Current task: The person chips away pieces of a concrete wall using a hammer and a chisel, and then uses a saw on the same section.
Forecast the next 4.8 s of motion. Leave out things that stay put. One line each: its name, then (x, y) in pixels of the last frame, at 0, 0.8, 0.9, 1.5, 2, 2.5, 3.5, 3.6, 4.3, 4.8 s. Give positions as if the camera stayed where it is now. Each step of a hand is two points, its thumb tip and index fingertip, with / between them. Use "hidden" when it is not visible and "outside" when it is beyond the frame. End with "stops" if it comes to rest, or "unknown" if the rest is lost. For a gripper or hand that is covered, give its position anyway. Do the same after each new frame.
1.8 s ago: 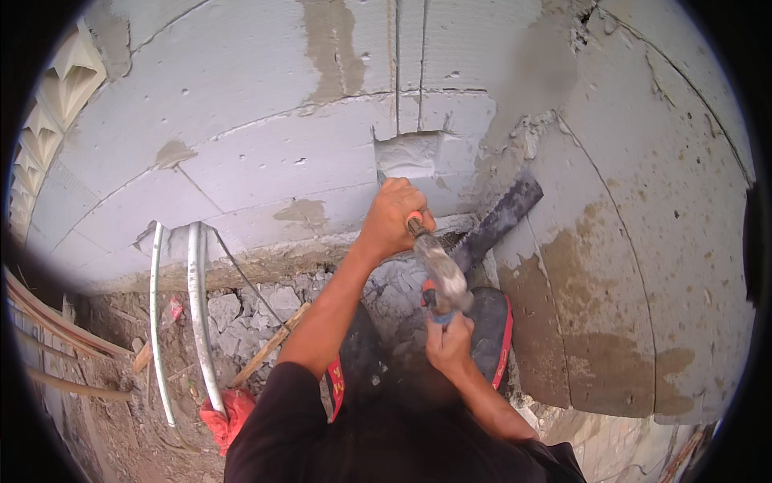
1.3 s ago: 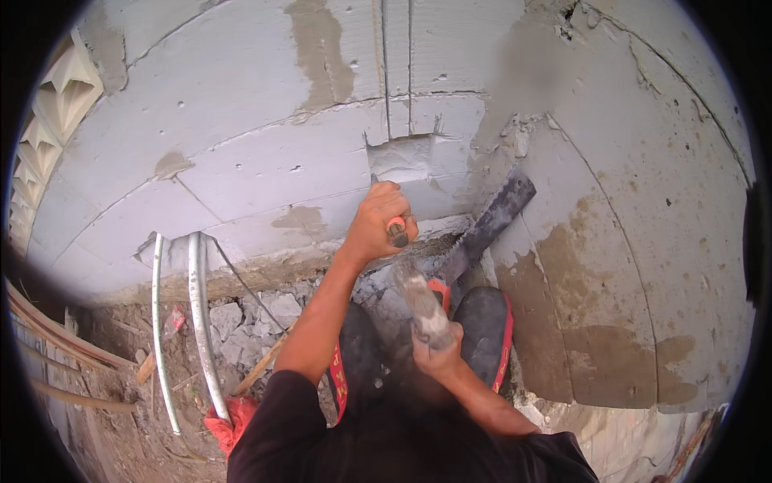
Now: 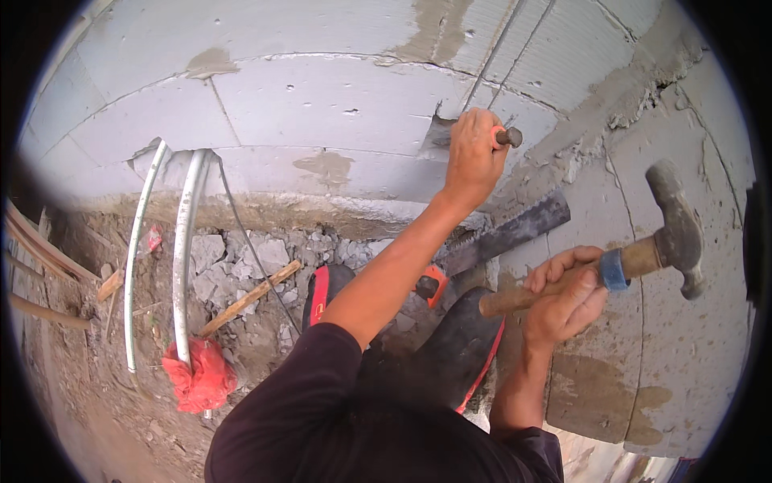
wooden-handled hammer with blue band: (615, 268) (601, 262) (602, 269) (592, 290) (564, 248) (585, 281) (587, 301) (563, 266) (615, 254) (657, 253)
steel chisel with orange grip: (487, 133) (506, 164) (508, 148) (523, 168) (519, 152) (506, 170) (499, 154) (502, 149) (516, 136) (492, 118)
left hand: (499, 137)/(496, 130) (529, 162)/(520, 155) (533, 155)/(522, 148) (547, 175)/(543, 169) (543, 161)/(539, 153) (532, 178)/(533, 170) (525, 165)/(523, 156) (526, 164)/(524, 155) (546, 125)/(535, 129) (527, 102)/(510, 107)
right hand: (579, 253)/(562, 245) (591, 271)/(573, 269) (592, 274)/(574, 271) (581, 294)/(566, 284) (568, 265)/(545, 266) (572, 282)/(550, 282) (549, 272)/(530, 276) (543, 266)/(526, 271) (605, 263)/(580, 266) (644, 260)/(614, 240)

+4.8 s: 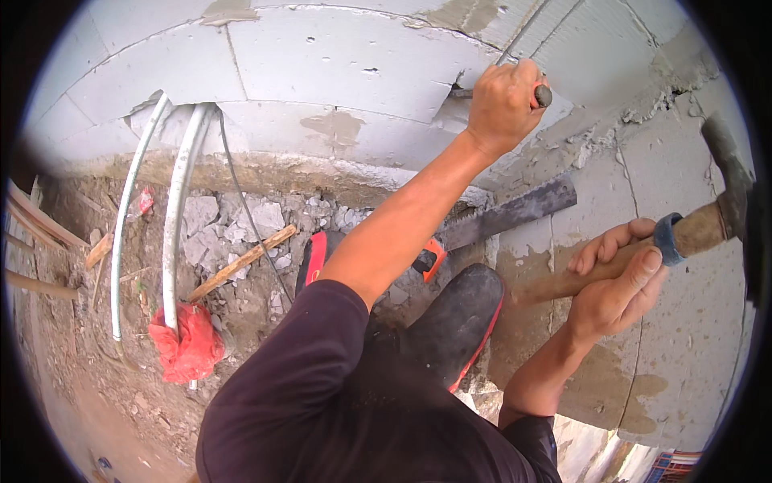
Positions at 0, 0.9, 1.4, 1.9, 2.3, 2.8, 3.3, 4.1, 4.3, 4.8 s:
wooden-handled hammer with blue band: (667, 239) (609, 199) (627, 267) (661, 252) (587, 168) (658, 214) (676, 229) (677, 224) (603, 171) (592, 167)
steel chisel with orange grip: (513, 94) (502, 95) (539, 125) (528, 103) (516, 95) (519, 99) (543, 134) (532, 106) (518, 104) (520, 103)
left hand: (548, 84)/(532, 86) (528, 85)/(513, 88) (571, 123)/(555, 121) (561, 98)/(544, 99) (550, 81)/(535, 83) (551, 86)/(536, 86) (577, 129)/(565, 129) (556, 97)/(547, 96) (547, 93)/(537, 92) (545, 91)/(534, 91)
right hand: (655, 244)/(627, 223) (601, 212)/(579, 218) (610, 281)/(602, 259) (643, 247)/(631, 229) (577, 192)/(566, 199) (624, 201)/(606, 198) (666, 234)/(649, 226) (647, 214)/(628, 208) (593, 192)/(580, 200) (587, 178)/(576, 192)

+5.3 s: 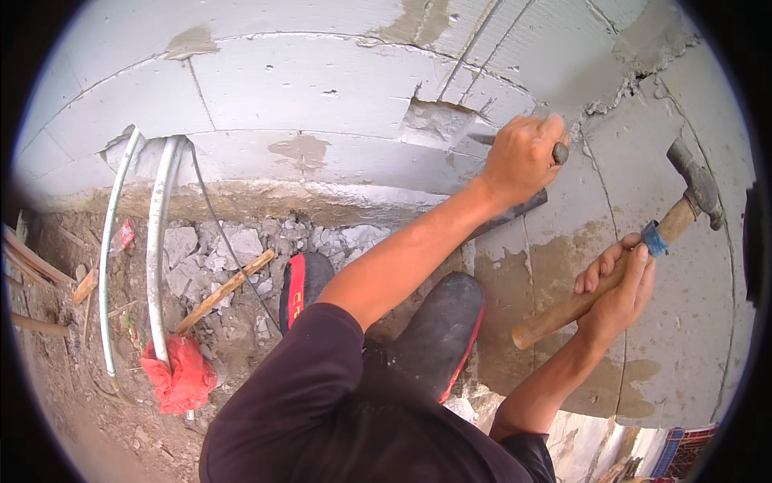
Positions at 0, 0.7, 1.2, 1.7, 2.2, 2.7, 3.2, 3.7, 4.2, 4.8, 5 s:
wooden-handled hammer with blue band: (655, 238) (658, 237) (611, 200) (564, 200) (607, 230) (638, 256) (668, 246) (567, 195) (629, 234) (592, 250) (612, 249)
steel chisel with orange grip: (528, 147) (505, 119) (492, 121) (489, 126) (511, 168) (517, 123) (518, 112) (498, 114) (502, 122) (505, 129) (501, 123)
left hand: (562, 142)/(553, 141) (538, 106)/(522, 108) (519, 115)/(509, 108) (516, 111)/(504, 110) (548, 163)/(531, 168) (549, 118)/(531, 121) (545, 97)/(531, 104) (529, 96)/(515, 105) (528, 110)/(513, 118) (539, 123)/(522, 129) (534, 113)/(516, 122)
right hand: (646, 246)/(625, 241) (642, 246)/(624, 229) (581, 197)/(566, 199) (552, 211)/(543, 225) (595, 239)/(578, 243) (628, 265)/(610, 253) (652, 245)/(637, 224) (558, 213)/(551, 223) (599, 225)/(578, 226) (581, 255)/(566, 250) (601, 257)/(586, 249)

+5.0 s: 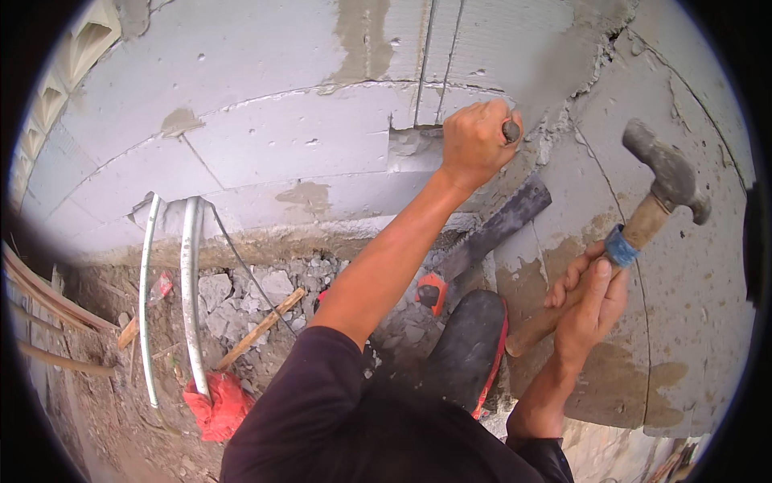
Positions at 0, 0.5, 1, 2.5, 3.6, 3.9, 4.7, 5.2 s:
wooden-handled hammer with blue band: (621, 245) (629, 236) (566, 210) (655, 254) (625, 200) (619, 190) (589, 225) (542, 286)
steel chisel with orange grip: (485, 132) (487, 127) (469, 129) (465, 121) (459, 133) (449, 119) (457, 178) (425, 194)
left hand: (516, 113)/(499, 127) (513, 111)/(496, 121) (502, 107)/(487, 118) (489, 98)/(474, 115) (484, 105)/(471, 124) (470, 93)/(459, 110) (481, 148)/(468, 163) (462, 185)/(442, 198)
right hand: (608, 257)/(593, 250) (611, 233)/(590, 231) (556, 222)/(547, 234) (630, 250)/(612, 234) (613, 209)/(593, 223) (615, 201)/(592, 210) (571, 233)/(554, 239) (530, 295)/(518, 294)

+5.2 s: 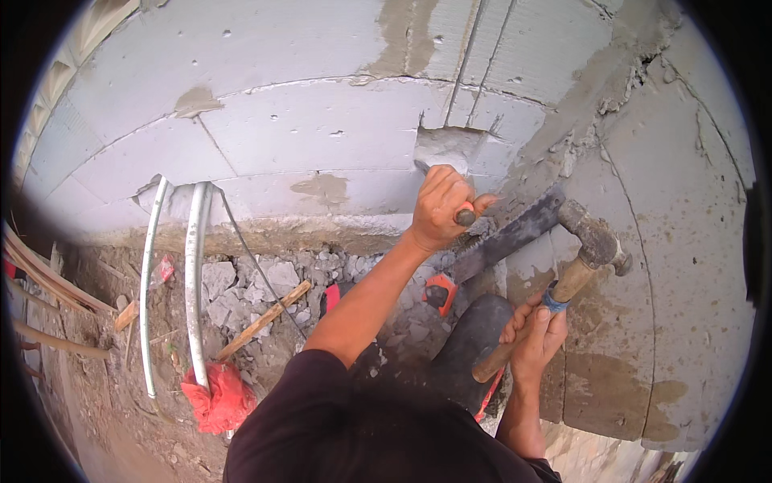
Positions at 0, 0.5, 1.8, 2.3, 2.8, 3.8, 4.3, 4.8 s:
wooden-handled hammer with blue band: (556, 297) (492, 323) (510, 326) (542, 320) (476, 298) (596, 272) (609, 230) (661, 261)
steel chisel with orange grip: (448, 197) (434, 208) (449, 205) (456, 196) (456, 188) (478, 143) (466, 138) (465, 130)
left hand: (484, 191)/(465, 203) (466, 202)/(448, 206) (477, 213)/(461, 209) (480, 204)/(467, 202) (477, 198)/(464, 193) (507, 129)/(490, 141) (488, 117)/(474, 135) (486, 106)/(471, 125)
right hand: (545, 305)/(532, 303) (466, 324)/(475, 322) (485, 325)/(490, 321) (522, 315)/(510, 323) (466, 302)/(469, 307) (580, 275)/(558, 285) (595, 244)/(578, 232) (643, 279)/(618, 229)

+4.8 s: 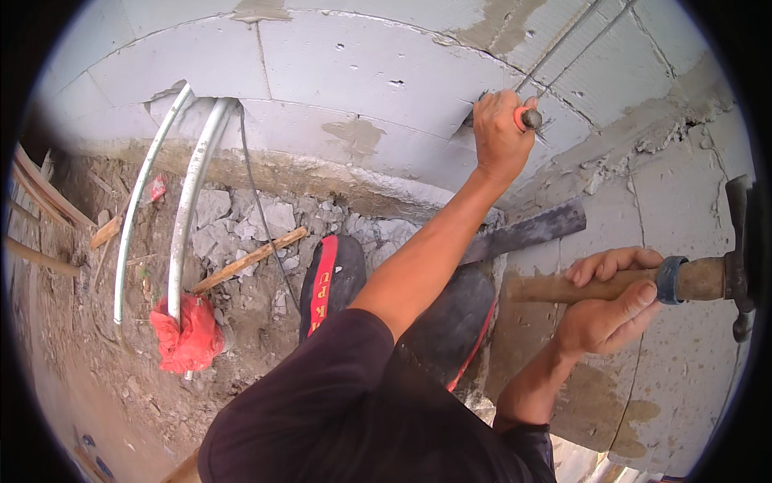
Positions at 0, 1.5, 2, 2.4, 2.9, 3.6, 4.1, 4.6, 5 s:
wooden-handled hammer with blue band: (671, 280) (646, 264) (566, 191) (593, 207) (623, 272) (644, 328) (587, 184) (649, 218) (635, 260)
steel chisel with orange grip: (511, 118) (513, 130) (509, 124) (511, 124) (540, 191) (550, 149) (544, 131) (545, 135) (538, 194)
left hand: (537, 104)/(519, 116) (538, 118)/(522, 130) (540, 108)/(525, 120) (541, 108)/(527, 119) (570, 181)/(553, 187) (582, 135)/(566, 146) (571, 120)/(559, 128) (572, 125)/(558, 129) (572, 190)/(554, 192)
right hand: (657, 289)/(638, 244) (637, 274)/(617, 260) (577, 220)/(567, 219) (582, 213)/(569, 217) (611, 279)/(593, 273) (623, 313)/(612, 295) (599, 223)/(584, 234) (606, 218)/(590, 223) (621, 269)/(602, 264)

